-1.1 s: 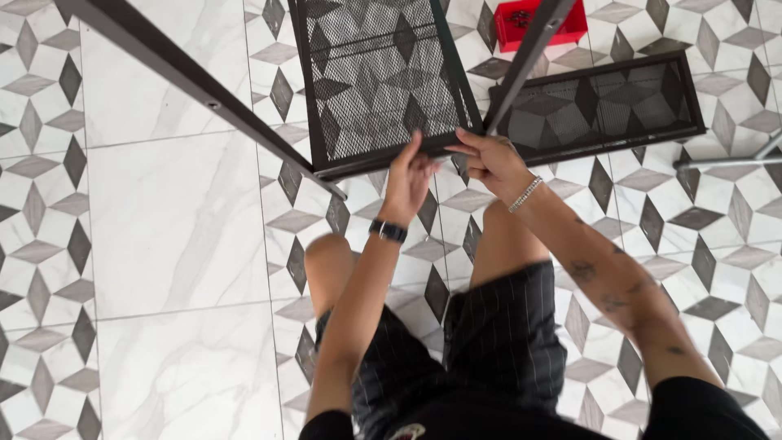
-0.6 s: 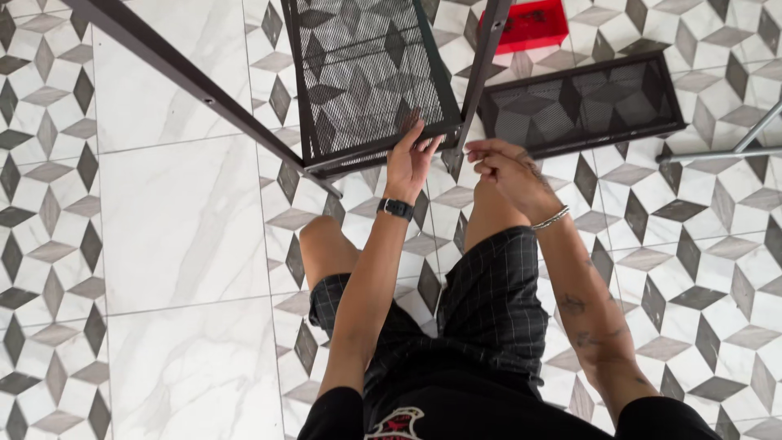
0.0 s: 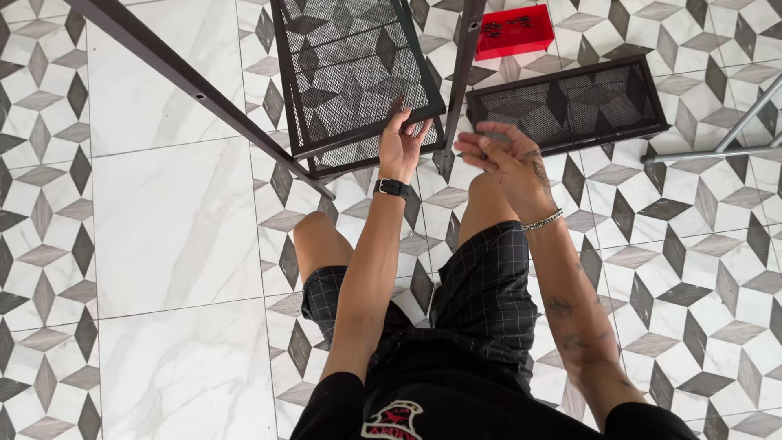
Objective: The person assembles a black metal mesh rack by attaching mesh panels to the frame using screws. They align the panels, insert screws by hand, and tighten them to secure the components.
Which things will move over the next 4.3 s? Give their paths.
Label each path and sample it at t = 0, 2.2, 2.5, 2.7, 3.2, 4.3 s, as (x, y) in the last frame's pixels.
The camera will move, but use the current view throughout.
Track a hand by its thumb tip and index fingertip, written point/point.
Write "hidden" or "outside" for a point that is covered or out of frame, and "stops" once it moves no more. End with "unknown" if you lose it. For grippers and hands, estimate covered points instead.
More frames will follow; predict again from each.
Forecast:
black metal mesh panel: (352, 55) hidden (339, 78) (353, 58) (351, 45) (354, 86)

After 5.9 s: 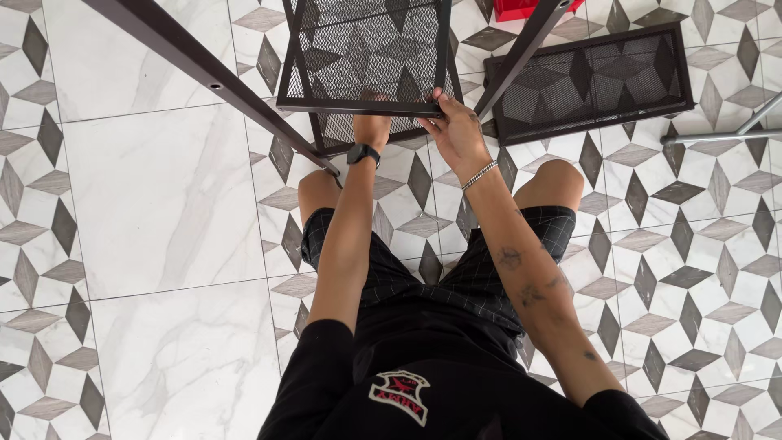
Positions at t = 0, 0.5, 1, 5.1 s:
black metal mesh panel: (367, 43) (368, 35) (367, 10) hidden
left hand: (392, 106)/(389, 110) (408, 76)/(419, 72) (442, 64)/(449, 67) unknown
right hand: (445, 94)/(435, 99) (451, 91)/(437, 91) (501, 125)/(489, 120) unknown

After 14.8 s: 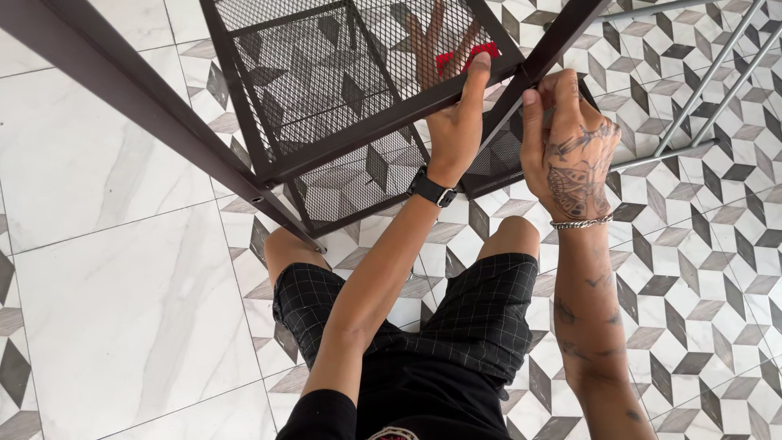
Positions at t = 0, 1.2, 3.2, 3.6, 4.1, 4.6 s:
black metal mesh panel: (354, 64) (413, 68) (399, 43) stops
left hand: (483, 72)/(491, 63) (462, 103)/(482, 91) (398, 253)/(393, 238) (385, 256)/(385, 237) (429, 258)/(428, 236) (452, 219)/(450, 201)
right hand: (530, 88)/(544, 93) (527, 88)/(538, 101) (492, 200)/(504, 192) (483, 264)/(499, 241) (482, 260)/(494, 236) (479, 209)/(487, 193)

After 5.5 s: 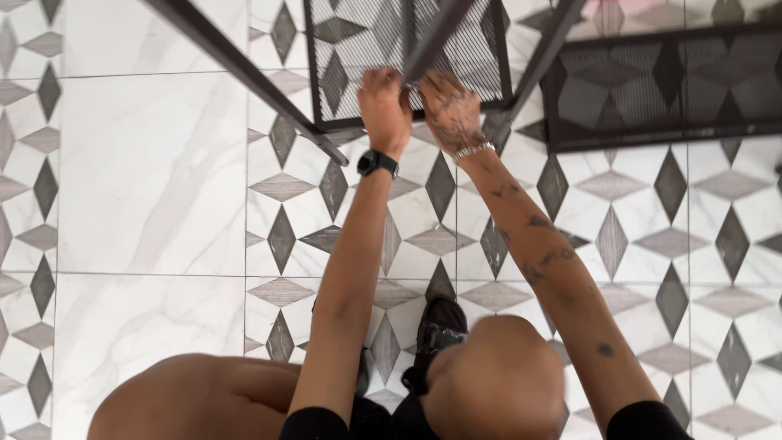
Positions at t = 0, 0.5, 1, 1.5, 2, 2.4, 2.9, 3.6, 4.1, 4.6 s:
small black screw: hidden (409, 155) (289, 177) hidden hidden hidden hidden hidden hidden hidden
left hand: (401, 93)/(403, 77) (409, 152)/(410, 146) (298, 177)/(307, 167) unknown
right hand: (426, 90)/(419, 78) (406, 164)/(403, 151) (277, 190)/(274, 165) unknown

